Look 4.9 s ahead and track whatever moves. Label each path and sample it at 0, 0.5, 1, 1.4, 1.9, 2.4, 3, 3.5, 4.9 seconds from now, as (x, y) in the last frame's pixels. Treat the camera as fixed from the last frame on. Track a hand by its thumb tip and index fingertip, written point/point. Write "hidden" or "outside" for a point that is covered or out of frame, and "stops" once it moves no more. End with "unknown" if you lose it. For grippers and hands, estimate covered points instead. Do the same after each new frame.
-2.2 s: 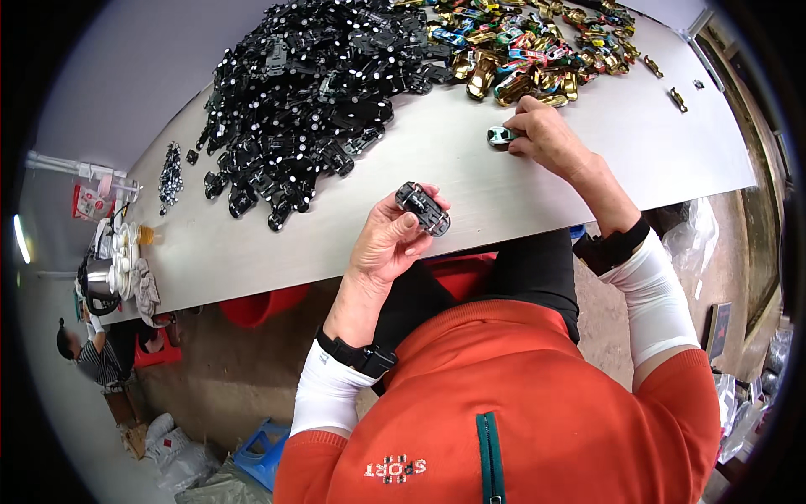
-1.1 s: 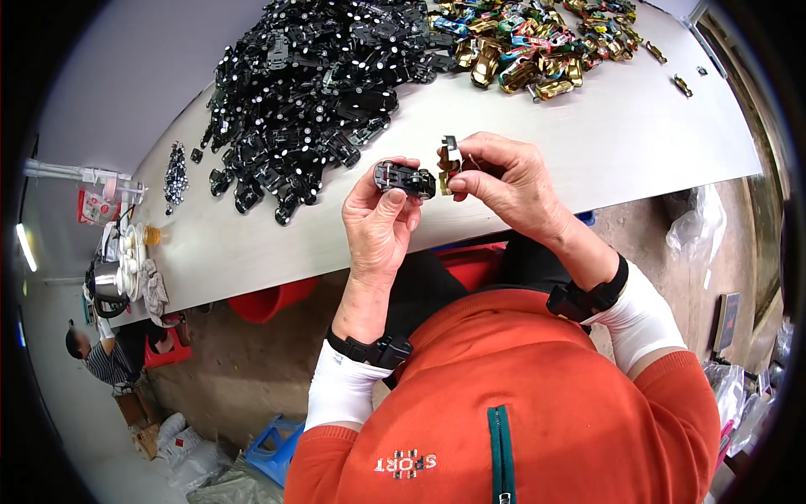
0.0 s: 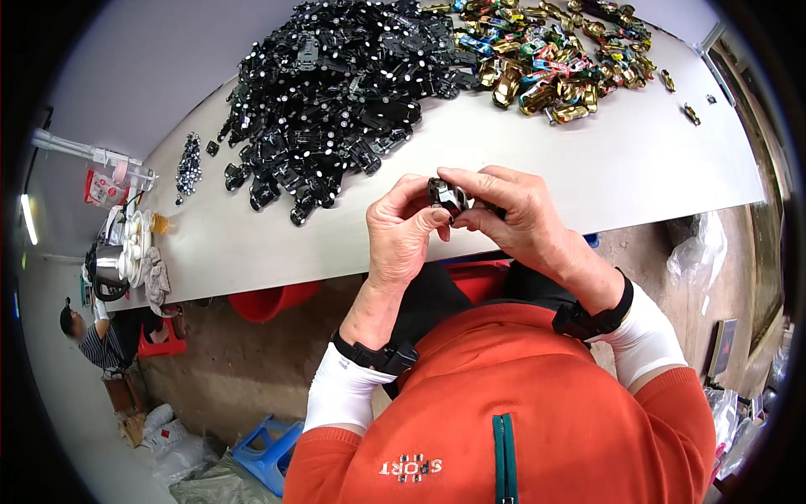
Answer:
black toy car chassis: (440, 194) (444, 200) (447, 196) (453, 195) (450, 190) (444, 193) (447, 203) (451, 211) (429, 198)
white and green toy car shell: (453, 198) (456, 202) (469, 194) (462, 196) (459, 193) (454, 198) (458, 208) (459, 206) (435, 196)
small black-handled metal tool: (491, 209) (501, 207) (512, 205) (506, 210) (499, 215) (491, 221) (497, 225) (503, 217) (480, 202)
left hand: (449, 211)/(444, 184) (454, 217)/(447, 180) (454, 213)/(449, 174) (465, 212)/(454, 176) (459, 208)/(439, 174) (441, 208)/(431, 173) (441, 210)/(435, 172) (463, 208)/(450, 175) (435, 187)/(429, 182)
right hand: (465, 220)/(445, 174) (471, 218)/(447, 179) (481, 209)/(465, 163) (482, 215)/(455, 173) (478, 212)/(450, 169) (467, 220)/(450, 167) (466, 229)/(451, 181) (463, 221)/(460, 175) (465, 206)/(463, 206)

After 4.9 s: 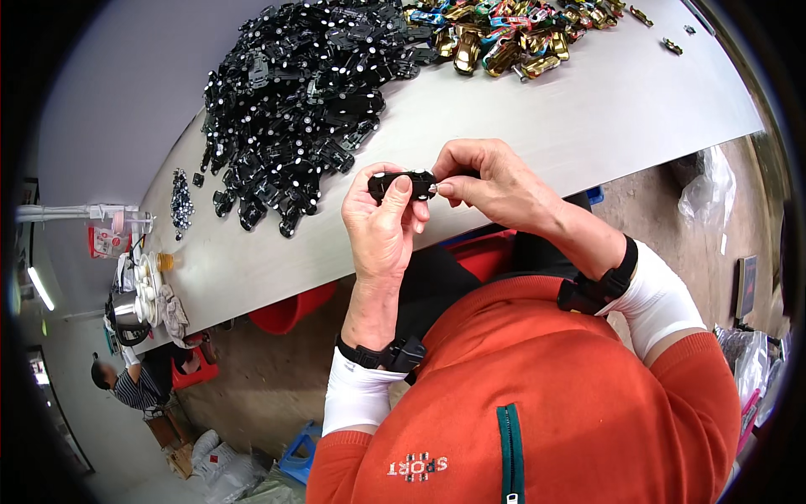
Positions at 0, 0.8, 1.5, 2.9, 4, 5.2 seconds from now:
black toy car chassis: (402, 186) (400, 174) (426, 201) (436, 203) hidden hidden
white and green toy car shell: (408, 184) (405, 173) (432, 197) (440, 199) hidden hidden
small black-handled metal tool: (456, 180) (453, 168) (452, 195) (512, 156) hidden hidden
left hand: (405, 175)/(399, 170) (403, 165)/(399, 163) (423, 196)/(429, 185) (430, 190)/(440, 185) (452, 267)/(459, 253) (366, 174)/(364, 166)
right hand: (441, 187)/(439, 188) (451, 173)/(436, 171) (453, 188)/(447, 193) (494, 131)/(479, 136) (468, 71)/(473, 70) (439, 186)/(429, 167)

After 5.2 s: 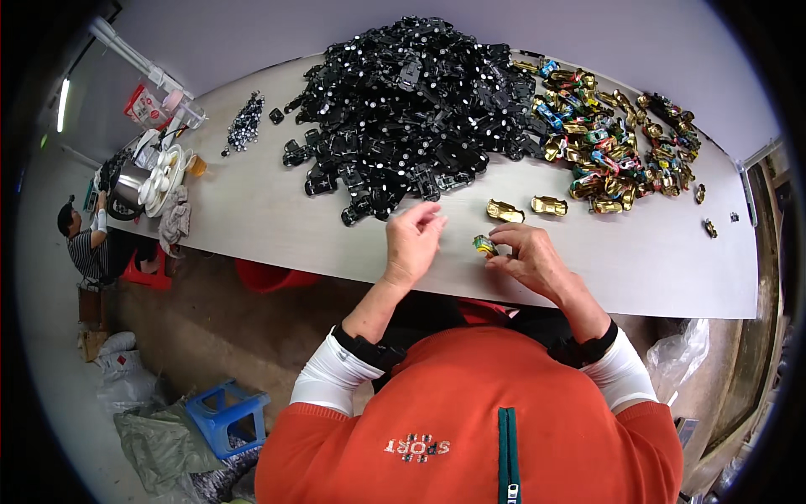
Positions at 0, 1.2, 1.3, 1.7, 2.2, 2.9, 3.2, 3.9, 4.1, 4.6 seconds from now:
small black-handled metal tool: hidden hidden hidden (500, 237) (509, 220) (503, 224) (498, 246) (507, 253) (500, 261) (502, 261)
green and yellow toy car shell: (485, 246) (495, 200) (487, 205) (473, 212) (481, 213) (476, 210) (462, 224) (468, 234) (464, 238) (465, 230)
black toy car chassis: hidden (445, 201) (450, 212) (450, 218) (445, 222) (454, 221) (454, 221) (460, 234) (457, 238) (460, 232)
left hand: (444, 214)/(442, 205) (441, 213)/(435, 195) (444, 222)/(442, 202) (451, 228)/(445, 201) (441, 232)/(441, 203) (458, 232)/(454, 201) (461, 240)/(459, 207) (466, 252)/(469, 214) (464, 256)/(466, 215) (465, 248)/(466, 206)
right hand: (495, 256)/(494, 238) (494, 207)/(489, 203) (490, 210)/(483, 207) (482, 213)/(473, 216) (475, 232)/(478, 210) (471, 233)/(476, 212) (471, 251)/(464, 203) (474, 257)/(462, 213) (472, 258)/(456, 217) (468, 260)/(466, 199)

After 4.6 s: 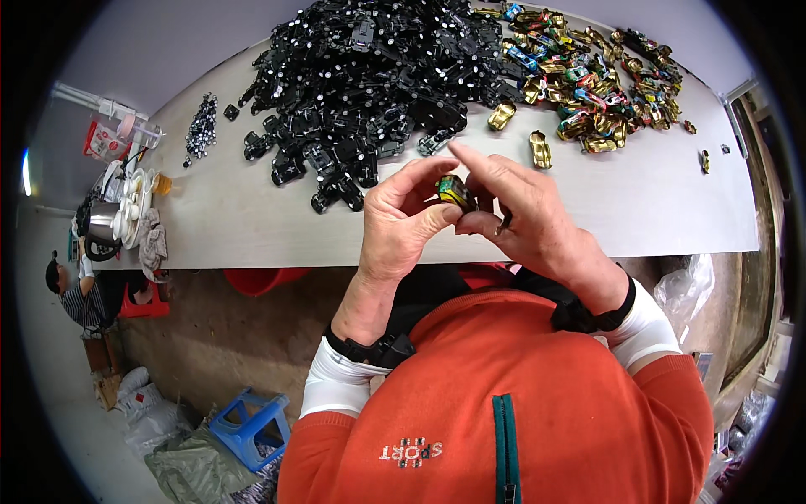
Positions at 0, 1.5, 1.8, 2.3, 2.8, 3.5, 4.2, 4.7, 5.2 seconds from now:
small black-handled metal tool: (504, 220) hidden (498, 227) (497, 227) (493, 228) (479, 221) (501, 228) (500, 217) hidden
green and yellow toy car shell: (455, 192) (460, 199) (471, 217) (472, 223) (468, 222) (462, 202) (482, 225) (485, 222) (496, 237)
black toy car chassis: (450, 194) (453, 202) (464, 218) (466, 223) (462, 222) (460, 201) (477, 225) (481, 223) (490, 239)
left hand: (458, 211)/(450, 164) (445, 202)/(451, 198) (458, 215)/(462, 208) (464, 220)/(466, 213) (464, 221)/(464, 212) (459, 194)/(458, 186) (483, 228)/(489, 218) (485, 221)/(490, 217) (489, 221)/(498, 225)
right hand: (463, 225)/(450, 155) (504, 209)/(497, 212) (505, 230)/(491, 230) (501, 232)/(498, 232) (494, 231)/(498, 234) (485, 222)/(477, 227) (506, 234)/(501, 232) (503, 219)/(500, 225) (520, 210)/(512, 213)

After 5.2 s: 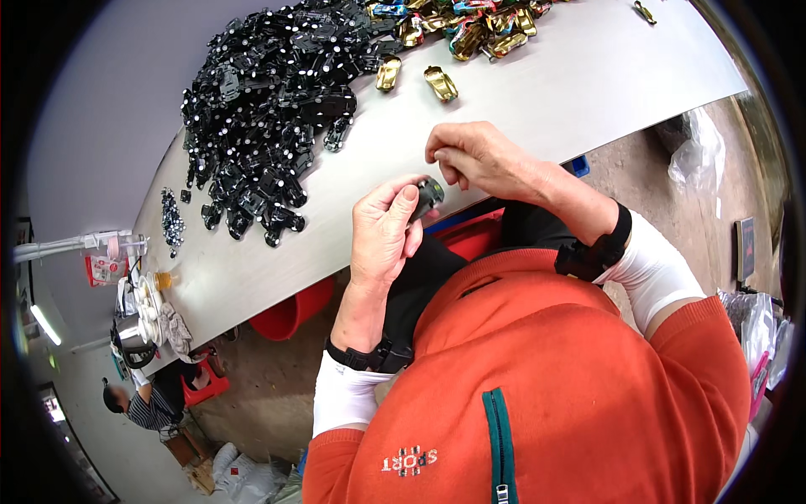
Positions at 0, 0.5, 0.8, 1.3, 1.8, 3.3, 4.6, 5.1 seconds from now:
green and yellow toy car shell: (427, 195) (458, 215) (470, 248) hidden hidden hidden hidden hidden
black toy car chassis: (422, 200) (455, 217) (466, 248) hidden hidden hidden hidden hidden
green and red toy car shell with gold inside: (440, 83) (440, 83) (440, 83) (440, 83) (429, 80) (380, 131) (405, 132) (418, 135)
black toy car chassis: hidden hidden hidden hidden hidden (335, 166) (372, 187) (365, 183)
left hand: (408, 183)/(426, 182) (457, 229)/(456, 203) (457, 243)/(462, 239) (449, 269)/(447, 253) (418, 214)/(420, 198) (338, 179)/(321, 164) (359, 191)/(374, 169) (351, 189)/(369, 167)
right hand: (440, 155)/(435, 162) (475, 210)/(477, 206) (538, 138)/(529, 144) (482, 118)/(489, 115) (433, 78)/(446, 81) (386, 142)/(393, 142) (418, 147)/(406, 124) (431, 149)/(417, 126)

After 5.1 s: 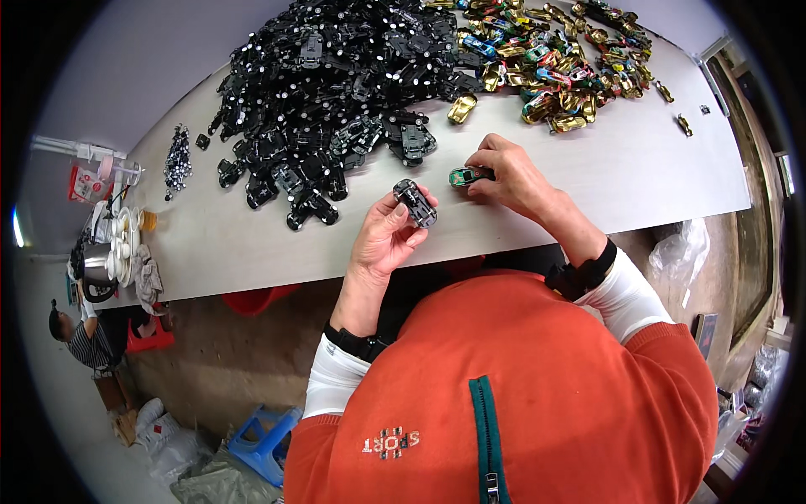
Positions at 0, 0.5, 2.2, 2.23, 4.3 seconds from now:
small black-handled metal tool: hidden (516, 148) (466, 176) (466, 177) (481, 207)
green and red toy car shell with gold inside: (471, 175) (464, 179) (441, 179) (441, 179) (421, 192)
left hand: (402, 204)/(420, 189) (401, 207)/(417, 191) (409, 193)/(406, 161) (410, 193)/(407, 161) (400, 190)/(405, 185)
right hand: (476, 191)/(471, 166) (494, 159)/(490, 131) (444, 188)/(439, 174) (444, 189)/(439, 175) (461, 179)/(446, 193)

